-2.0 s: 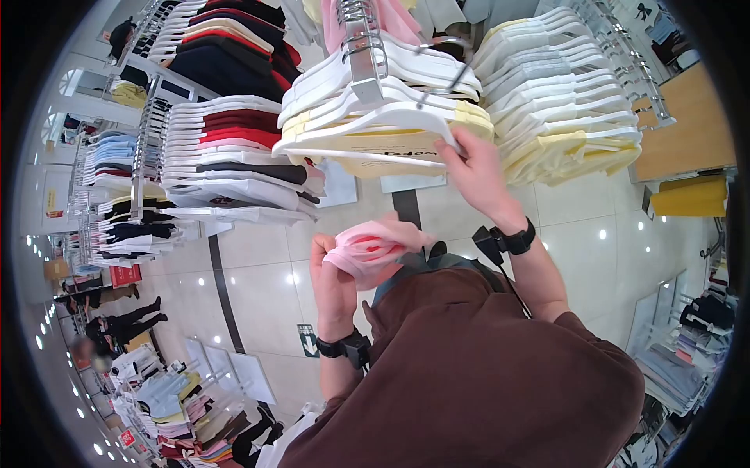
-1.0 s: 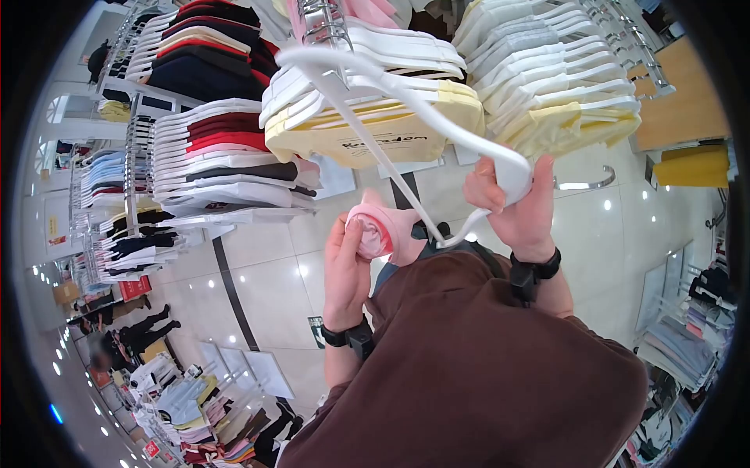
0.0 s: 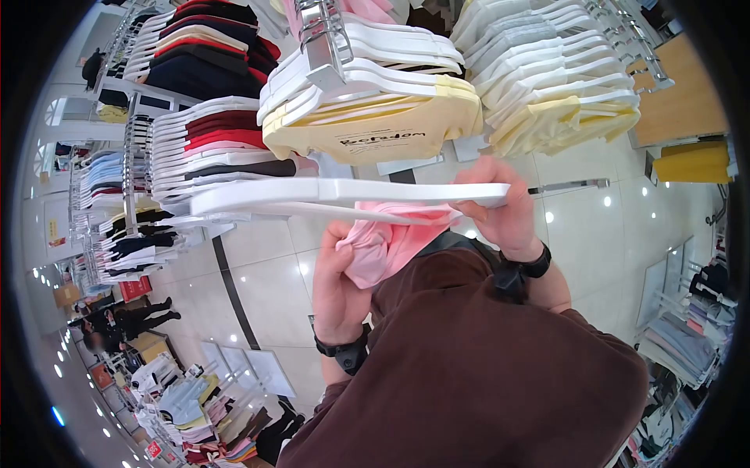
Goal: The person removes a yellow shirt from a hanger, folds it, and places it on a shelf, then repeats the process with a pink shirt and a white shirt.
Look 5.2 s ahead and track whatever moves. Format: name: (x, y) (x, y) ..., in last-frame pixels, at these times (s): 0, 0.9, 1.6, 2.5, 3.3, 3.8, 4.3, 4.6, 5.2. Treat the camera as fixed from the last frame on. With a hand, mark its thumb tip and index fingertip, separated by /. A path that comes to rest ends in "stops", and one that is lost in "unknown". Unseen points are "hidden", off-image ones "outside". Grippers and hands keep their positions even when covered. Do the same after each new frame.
pink T-shirt with print: (389, 240) (414, 244) (387, 240) (423, 205) (424, 205) (416, 209) (409, 213) (389, 193) (346, 152)
white hanger: (428, 193) (435, 209) (424, 211) (437, 213) (411, 187) (411, 185) (408, 190) (393, 154) (361, 132)
left hand: (343, 249)/(352, 227) (379, 253)/(381, 209) (335, 258)/(332, 215) (381, 220)/(383, 211) (355, 226)/(349, 229) (357, 229)/(347, 230) (345, 229)/(334, 225) (320, 199)/(310, 191) (304, 164)/(295, 157)
right hand: (522, 183)/(464, 197) (527, 189)/(476, 204) (483, 194)/(466, 209) (447, 219)/(452, 214) (487, 190)/(482, 161) (483, 184)/(493, 180) (478, 196)/(491, 196) (471, 165)/(481, 165) (422, 137)/(429, 130)

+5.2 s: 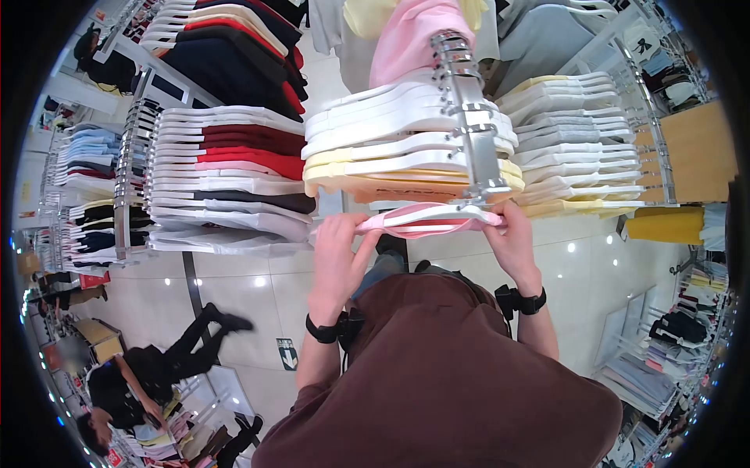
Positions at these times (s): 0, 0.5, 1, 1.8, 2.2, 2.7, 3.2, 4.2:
pink T-shirt with print: (422, 227) (403, 204) (405, 187) (393, 201) stops
white hanger: (443, 212) (431, 194) (429, 188) (440, 186) stops
pale yellow T-shirt: (375, 14) (375, 14) (375, 14) (375, 14) (375, 14) (375, 14) (375, 14) (554, 110)
left hand: (376, 231)/(366, 220) (350, 210)/(344, 200) (354, 196)/(349, 188) (412, 63)/(399, 41) (374, 46)/(369, 34) (371, 46)/(368, 31) (369, 26)/(342, 3) (601, 191)/(641, 178)
right hand: (484, 221)/(492, 217) (471, 194)/(484, 170) (462, 189)/(471, 158) (487, 183)/(487, 148) (485, 179)/(484, 145) (487, 160)/(483, 134) (488, 166)/(485, 143) (556, 96)/(511, 73)

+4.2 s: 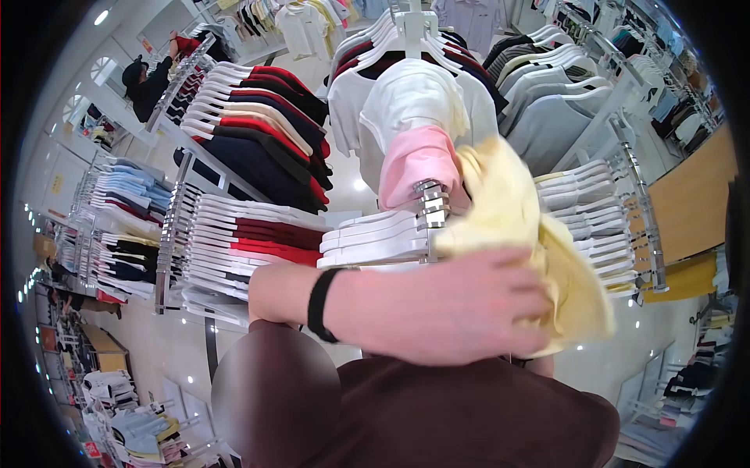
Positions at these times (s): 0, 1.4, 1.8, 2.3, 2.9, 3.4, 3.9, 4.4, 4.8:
pale yellow T-shirt: (521, 240) (395, 358) (397, 388) (454, 360) (457, 351) (429, 364) (403, 361) (395, 348) (390, 336)
white hanger: hidden hidden hidden hidden hidden hidden (414, 275) (399, 257) (405, 259)
left hand: (509, 344)/(554, 331) (349, 388)/(358, 392) (435, 444)/(452, 444) (398, 365)/(407, 348) (377, 365)/(383, 354) (360, 358)/(372, 346) (393, 363)/(404, 353) (374, 345)/(385, 336) (367, 328)/(379, 322)
right hand: (516, 235)/(481, 213) (438, 384)/(436, 355) (442, 392)/(432, 364) (509, 367)/(499, 360) (543, 354)/(537, 345) (504, 375)/(500, 364) (501, 309)/(496, 290) (458, 266)/(455, 254) (455, 260)/(444, 251)

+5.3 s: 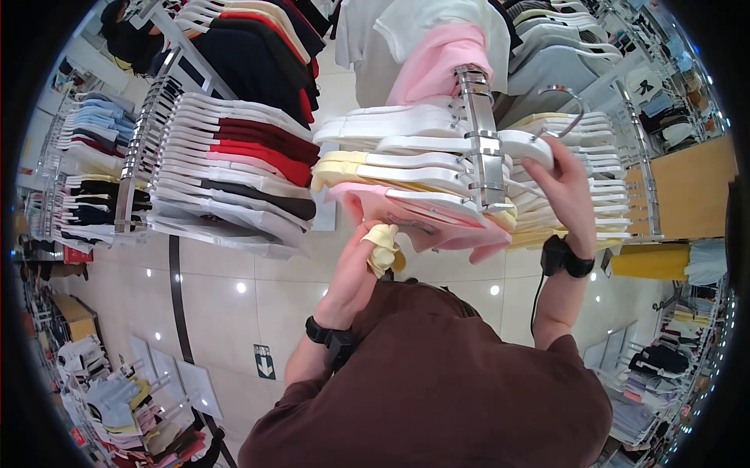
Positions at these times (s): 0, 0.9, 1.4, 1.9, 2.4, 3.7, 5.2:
pale yellow T-shirt: (383, 248) (464, 295) (482, 353) (474, 311) (480, 301) (493, 295) (476, 303)
white hanger: (516, 144) (618, 300) (527, 319) (527, 312) (521, 304) (537, 300) (502, 313)
left hand: (376, 232)/(388, 224) (451, 286)/(456, 266) (451, 371)/(475, 316) (417, 288)/(417, 282) (447, 289)/(440, 282) (459, 301)/(467, 277) (412, 331)/(409, 312)
right hand: (527, 162)/(529, 145) (617, 317)/(598, 295) (545, 323)/(528, 306) (531, 321)/(531, 309) (522, 314)/(523, 300) (533, 309)/(532, 295) (557, 294)/(555, 303)

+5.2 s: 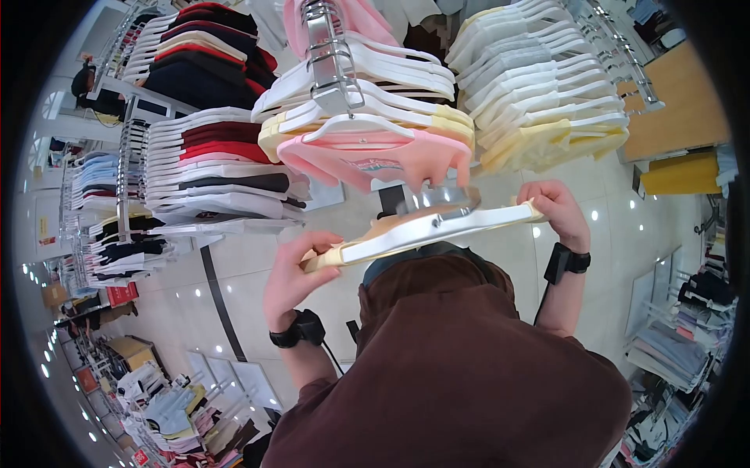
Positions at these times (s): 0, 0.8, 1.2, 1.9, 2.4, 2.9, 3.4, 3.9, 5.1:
pale yellow T-shirt: (410, 222) (392, 210) (374, 203) (349, 191) (340, 178) (320, 179) (322, 177) (348, 178) (519, 228)
white hanger: (431, 227) (396, 221) (377, 214) (350, 192) (336, 182) (319, 179) (346, 171) (382, 193) (532, 218)
bunch of yellow shirts on hangers: (366, 108) (366, 108) (366, 108) (366, 108) (366, 108) (366, 108) (366, 108) (366, 108) (371, 144)
left hand: (339, 264)/(334, 245) (302, 242)/(310, 231) (292, 234)/(301, 231) (269, 219)/(278, 217) (255, 205)/(265, 206) (235, 214)/(243, 205) (247, 195)/(247, 185) (271, 193)/(277, 176) (315, 123)/(332, 97)
right hand: (531, 198)/(538, 213) (498, 174)/(505, 188) (483, 170)/(493, 183) (460, 143)/(479, 160) (442, 141)/(456, 156) (429, 142)/(442, 159) (430, 202)/(432, 189) (460, 203)/(454, 191) (568, 266)/(565, 260)

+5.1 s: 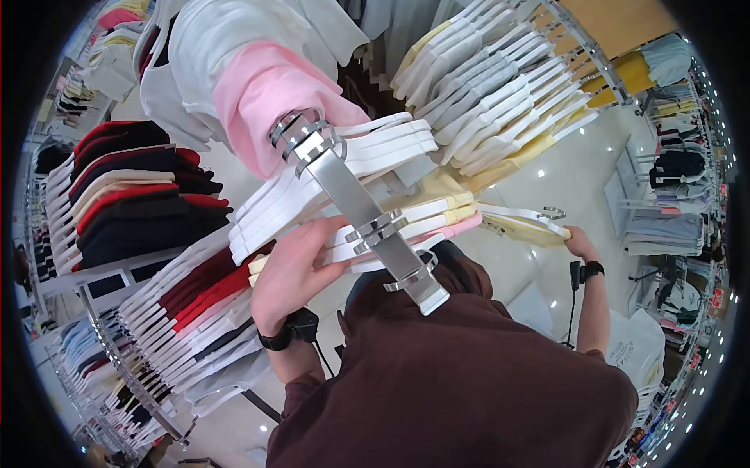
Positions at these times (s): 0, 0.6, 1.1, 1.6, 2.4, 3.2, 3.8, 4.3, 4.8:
pale yellow T-shirt: (516, 227) (460, 203) (412, 203) (339, 221) (337, 212) stops
white hanger: (525, 215) (498, 207) (443, 210) (363, 192) (351, 208) stops
pink T-shirt: (272, 96) (272, 96) (272, 96) (272, 96) (272, 96) (272, 96) (272, 96) (253, 70) (229, 85)
bunch of empty white hangers: (328, 181) (328, 181) (328, 181) (328, 181) (315, 182) (304, 158) (311, 167) stops
bunch of yellow shirts on hangers: (375, 232) (374, 240) (365, 248) (356, 247) (353, 240) stops
left hand: (342, 265)/(343, 225) (335, 269)/(338, 237) (343, 270)/(348, 236) (345, 274)/(343, 233) (277, 249)/(235, 218) (267, 218)/(231, 180) (265, 230)/(239, 184) (265, 236)/(247, 191) (265, 239)/(246, 194)
right hand: (567, 239)/(562, 234) (545, 222)/(539, 219) (502, 203)/(495, 199) (455, 178)/(444, 174) (425, 147)/(413, 111) (354, 122)/(342, 87) (316, 92)/(297, 68) (270, 13)/(259, 11) (255, 54)/(233, 54)

